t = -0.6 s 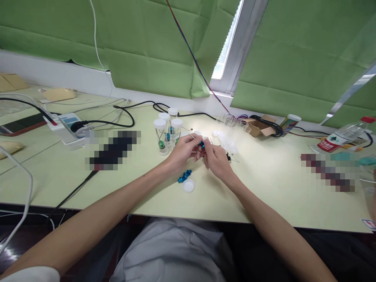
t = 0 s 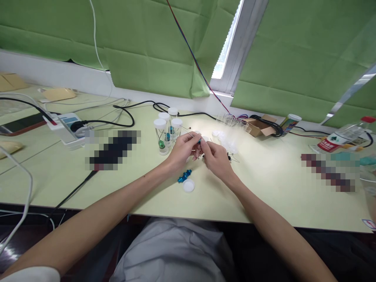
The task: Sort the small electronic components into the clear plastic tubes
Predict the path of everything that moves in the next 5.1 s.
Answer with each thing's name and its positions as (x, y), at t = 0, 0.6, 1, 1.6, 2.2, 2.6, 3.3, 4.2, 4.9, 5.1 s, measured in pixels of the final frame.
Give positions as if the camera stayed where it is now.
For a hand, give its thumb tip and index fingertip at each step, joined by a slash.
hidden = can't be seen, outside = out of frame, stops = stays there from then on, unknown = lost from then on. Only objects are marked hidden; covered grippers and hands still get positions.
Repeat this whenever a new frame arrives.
blue component with wire leads: (200, 143) (202, 145) (200, 145) hidden hidden (199, 150) (199, 151) (199, 152) (200, 143) (200, 143)
left hand: (204, 135)/(200, 145) (206, 136)/(203, 145) (207, 139)/(204, 145) (206, 141)/(202, 147) (204, 142)/(201, 149) (204, 142)/(201, 150) (204, 143)/(201, 150) (204, 145)/(202, 151) (203, 138)/(200, 145) (203, 138)/(200, 145)
right hand: (201, 140)/(203, 157) (206, 138)/(204, 161) (200, 141)/(199, 156) (201, 142)/(199, 159) (199, 142)/(198, 162) (199, 143)/(198, 163) (199, 143)/(198, 164) (200, 145)/(195, 163) (197, 144)/(201, 157) (199, 143)/(201, 159)

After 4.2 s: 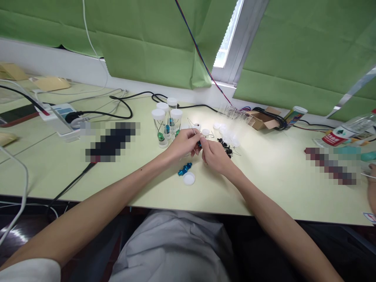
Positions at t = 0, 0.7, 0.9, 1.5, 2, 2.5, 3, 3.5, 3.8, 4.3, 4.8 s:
blue component with wire leads: (199, 144) (201, 135) (200, 135) (201, 136) (200, 138) (200, 143) stops
left hand: (205, 137)/(202, 144) (203, 130)/(201, 137) (204, 130)/(200, 137) (203, 128)/(200, 135) (205, 129)/(200, 138) (204, 134)/(203, 141) (205, 135)/(202, 142) (204, 136)/(203, 143) (203, 137)/(202, 142) (202, 141)/(200, 144) (205, 135)/(202, 142)
right hand: (200, 137)/(195, 156) (197, 136)/(201, 149) (199, 135)/(201, 151) (197, 136)/(203, 147) (202, 133)/(201, 154) (202, 134)/(205, 159) (202, 135)/(200, 156) (201, 136)/(200, 157) (200, 137)/(200, 157) (200, 139)/(204, 162) (201, 135)/(201, 156)

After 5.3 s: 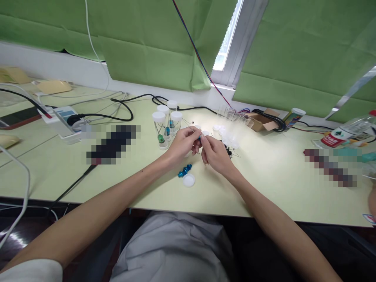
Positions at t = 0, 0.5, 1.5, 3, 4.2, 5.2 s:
blue component with wire leads: (200, 139) (202, 141) (202, 144) (201, 147) (203, 144) (203, 138)
right hand: (199, 135)/(203, 151) (203, 133)/(204, 153) (203, 133)/(202, 157) (202, 136)/(199, 158) (208, 130)/(208, 156) (205, 129)/(205, 147)

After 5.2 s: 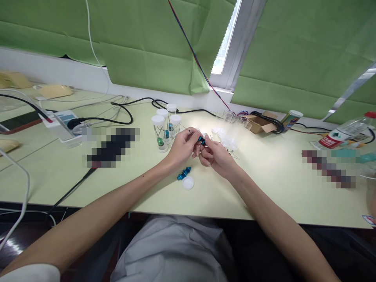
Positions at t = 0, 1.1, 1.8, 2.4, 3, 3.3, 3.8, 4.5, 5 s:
blue component with wire leads: (201, 141) (205, 141) (208, 141) (207, 143) (205, 148) (204, 150) (202, 150) (199, 153) (197, 152)
left hand: (203, 132)/(201, 139) (210, 135)/(201, 142) (212, 138)/(206, 138) (210, 138)/(205, 140) (207, 150)/(208, 149) (207, 153)/(207, 152) (204, 153)/(205, 153) (199, 154)/(202, 156) (201, 151)/(201, 147)
right hand: (204, 132)/(204, 149) (208, 129)/(207, 150) (212, 127)/(208, 149) (211, 130)/(209, 152) (208, 138)/(208, 145) (209, 138)/(210, 146) (207, 138)/(207, 146) (206, 137)/(205, 147) (206, 145)/(206, 149)

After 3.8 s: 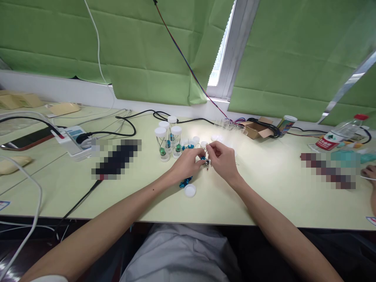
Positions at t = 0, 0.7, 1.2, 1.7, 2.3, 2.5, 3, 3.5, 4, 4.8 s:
blue component with wire leads: (203, 157) (200, 160) (198, 159) (198, 161) (199, 161) (200, 162) (207, 152) (221, 150) (219, 148) (217, 147)
clear plastic tube: hidden hidden hidden hidden hidden hidden hidden (225, 123) (216, 133) (207, 152)
left hand: (205, 160)/(206, 160) (200, 162)/(204, 163) (202, 159)/(202, 155) (200, 157)/(202, 161) (200, 155)/(201, 160) (201, 155)/(202, 161) (205, 147)/(206, 150) (225, 136)/(231, 131) (221, 130)/(218, 132) (205, 155)/(214, 147)
right hand: (207, 146)/(208, 153) (206, 146)/(205, 154) (207, 153)/(207, 157) (206, 156)/(205, 160) (206, 146)/(206, 155) (204, 148)/(202, 150) (216, 139)/(216, 142) (231, 137)/(230, 138) (231, 137)/(231, 139) (239, 136)/(238, 140)

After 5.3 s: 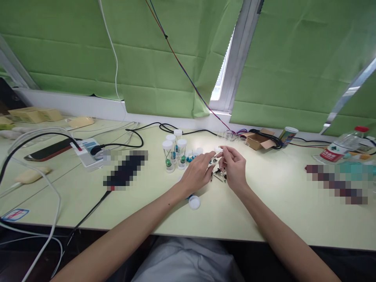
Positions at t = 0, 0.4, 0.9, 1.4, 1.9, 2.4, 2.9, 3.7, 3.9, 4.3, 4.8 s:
right hand: (224, 148)/(221, 149) (220, 149)/(217, 150) (219, 151)/(221, 150) (221, 149)/(222, 152) (219, 150)/(221, 154) (219, 150)/(221, 153) (219, 150)/(221, 154) (220, 149)/(221, 157) (218, 150)/(221, 160) (214, 152)/(217, 161) (216, 153)/(218, 160)

